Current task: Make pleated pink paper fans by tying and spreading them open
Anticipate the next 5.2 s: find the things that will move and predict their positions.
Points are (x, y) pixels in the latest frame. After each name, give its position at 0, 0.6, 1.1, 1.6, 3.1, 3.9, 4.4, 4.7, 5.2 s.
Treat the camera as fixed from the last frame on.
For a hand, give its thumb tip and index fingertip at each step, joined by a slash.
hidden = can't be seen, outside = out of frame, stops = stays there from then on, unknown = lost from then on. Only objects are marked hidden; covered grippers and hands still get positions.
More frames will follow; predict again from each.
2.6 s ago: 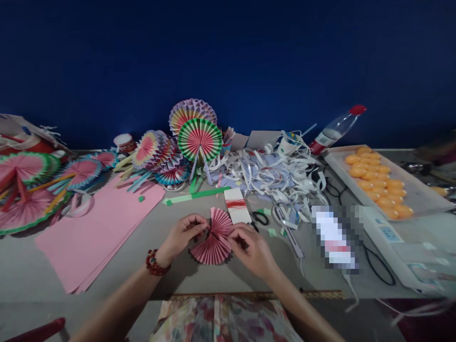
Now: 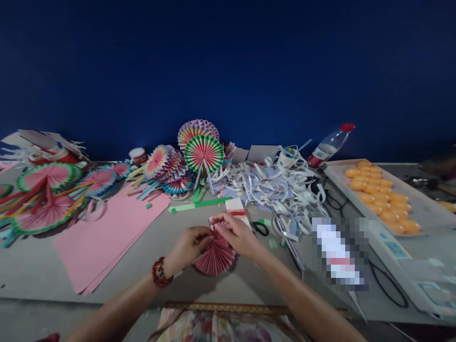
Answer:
left hand: (215, 236)/(216, 243) (215, 232)/(218, 236) (214, 238)/(214, 234) (209, 234)/(214, 230) (212, 232)/(213, 236) (215, 236)/(214, 237) (203, 234)/(207, 235) (201, 236)/(204, 236) (200, 234)/(203, 235)
right hand: (215, 226)/(211, 222) (219, 241)/(220, 240) (221, 235)/(222, 239) (224, 234)/(226, 239) (221, 234)/(221, 238) (222, 234)/(221, 238) (221, 234)/(223, 238) (224, 234)/(224, 238) (225, 234)/(226, 237)

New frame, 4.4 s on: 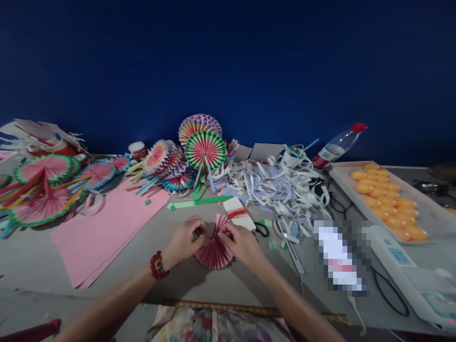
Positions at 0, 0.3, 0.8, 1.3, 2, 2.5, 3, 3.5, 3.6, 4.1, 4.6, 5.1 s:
black-handled scissors: (260, 229) (260, 229) (260, 229) (260, 229) (260, 229) (254, 237) (272, 249) (255, 279) (243, 277) (223, 261) stops
left hand: (202, 233)/(205, 235) (199, 235)/(202, 236) (199, 233)/(201, 234) (199, 231)/(202, 235) (218, 244)/(213, 246) (216, 236)/(214, 239) (212, 232)/(208, 236) (212, 231)/(211, 226) (209, 231)/(209, 225) (205, 231)/(207, 229) (200, 238)/(200, 238) (200, 244)/(201, 246)
right hand: (221, 234)/(222, 238) (223, 234)/(224, 238) (225, 234)/(225, 237) (229, 237)/(228, 239) (221, 231)/(215, 228) (259, 238)/(260, 233) (283, 257)/(282, 255) (253, 278)/(259, 292) (244, 270)/(241, 295) (223, 253)/(226, 281) stops

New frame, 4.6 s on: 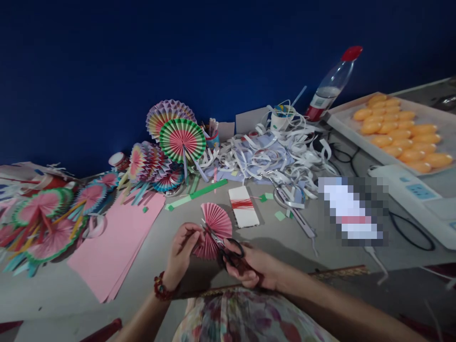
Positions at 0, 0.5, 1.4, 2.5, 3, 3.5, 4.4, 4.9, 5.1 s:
black-handled scissors: (225, 248) (223, 248) hidden (236, 247) (265, 248) (268, 231) (268, 224) stops
white card wound with red thread: (243, 206) (243, 206) (243, 206) (243, 206) (243, 206) (243, 206) (237, 180) (235, 151) (235, 151)
left hand: (199, 231)/(200, 232) (200, 237)/(203, 239) (202, 251)/(208, 251) (207, 250)/(218, 253) (224, 153)/(229, 154) (264, 121)/(263, 115) (226, 176)/(231, 175) (214, 192)/(216, 195) (204, 217)/(200, 224)

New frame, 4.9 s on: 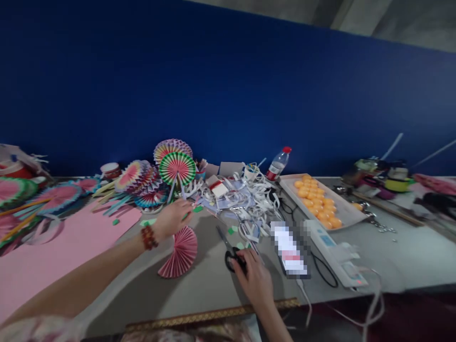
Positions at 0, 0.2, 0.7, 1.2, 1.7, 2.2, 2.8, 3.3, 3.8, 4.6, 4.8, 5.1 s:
pleated pink paper fan: (182, 253) (183, 250) (183, 251) (188, 241) (193, 233) (192, 232) (193, 234) (194, 241) stops
left hand: (194, 212)/(194, 216) (178, 235)/(172, 242) (179, 242)/(176, 247) (186, 233)/(184, 235) (189, 233)/(187, 230) (185, 231)/(184, 229) (187, 233)/(187, 231) (192, 240)/(192, 238) stops
right hand: (236, 259)/(238, 257) (237, 252)/(236, 251) (219, 240)/(217, 243) (197, 244)/(198, 220) (209, 231)/(207, 219) (211, 231)/(207, 233) (206, 238)/(201, 232) (200, 241)/(195, 238) stops

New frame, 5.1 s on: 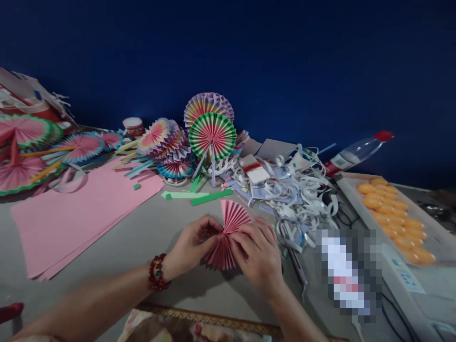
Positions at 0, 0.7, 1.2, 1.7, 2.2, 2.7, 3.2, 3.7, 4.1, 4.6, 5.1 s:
pleated pink paper fan: (227, 235) (228, 240) (226, 239) (227, 241) (226, 239) (225, 239) (227, 233) (229, 241) (232, 250) (220, 238) (216, 238)
left hand: (224, 235)/(221, 231) (224, 238)/(224, 238) (223, 241)/(223, 238) (225, 240)/(223, 235) (223, 237)/(221, 234) (225, 236)/(222, 228) (220, 226)/(219, 220) (224, 234)/(223, 228) (228, 241)/(228, 233) (216, 225)/(215, 214) (210, 226)/(214, 210)
right hand: (234, 237)/(229, 238) (232, 242)/(228, 244) (233, 240)/(227, 241) (231, 241)/(227, 241) (233, 241)/(229, 242) (232, 242)/(229, 241) (259, 239)/(255, 228) (258, 241)/(248, 233) (262, 239)/(253, 227) (331, 237)/(323, 227) (294, 241)/(292, 246)

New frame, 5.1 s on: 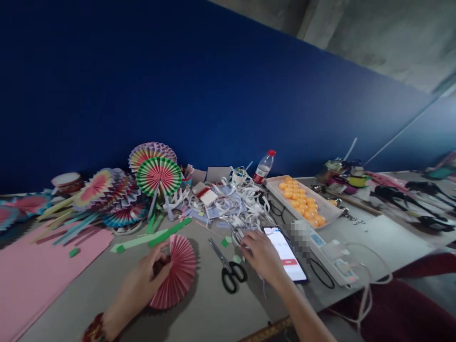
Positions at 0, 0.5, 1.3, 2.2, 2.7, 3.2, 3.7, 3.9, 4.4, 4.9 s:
thin roll of white tape: (242, 237) (257, 228) (195, 238) (200, 237) (202, 235) (201, 238) (204, 247) (203, 247) (205, 242) (207, 243)
left hand: (170, 260)/(173, 243) (166, 264)/(172, 258) (179, 250)/(180, 249) (179, 251)/(179, 256) (175, 268)/(165, 269) (178, 259)/(172, 265) (174, 259)/(174, 266) (177, 261)/(175, 266) (182, 263)/(177, 263) (181, 261)/(181, 261)
right hand: (243, 243)/(243, 248) (260, 221)/(260, 224) (199, 259)/(195, 261) (204, 250)/(202, 254) (207, 247)/(204, 250) (204, 247)/(201, 251) (201, 256)/(197, 249) (202, 258)/(195, 246) (204, 250)/(193, 250) (202, 260)/(195, 259)

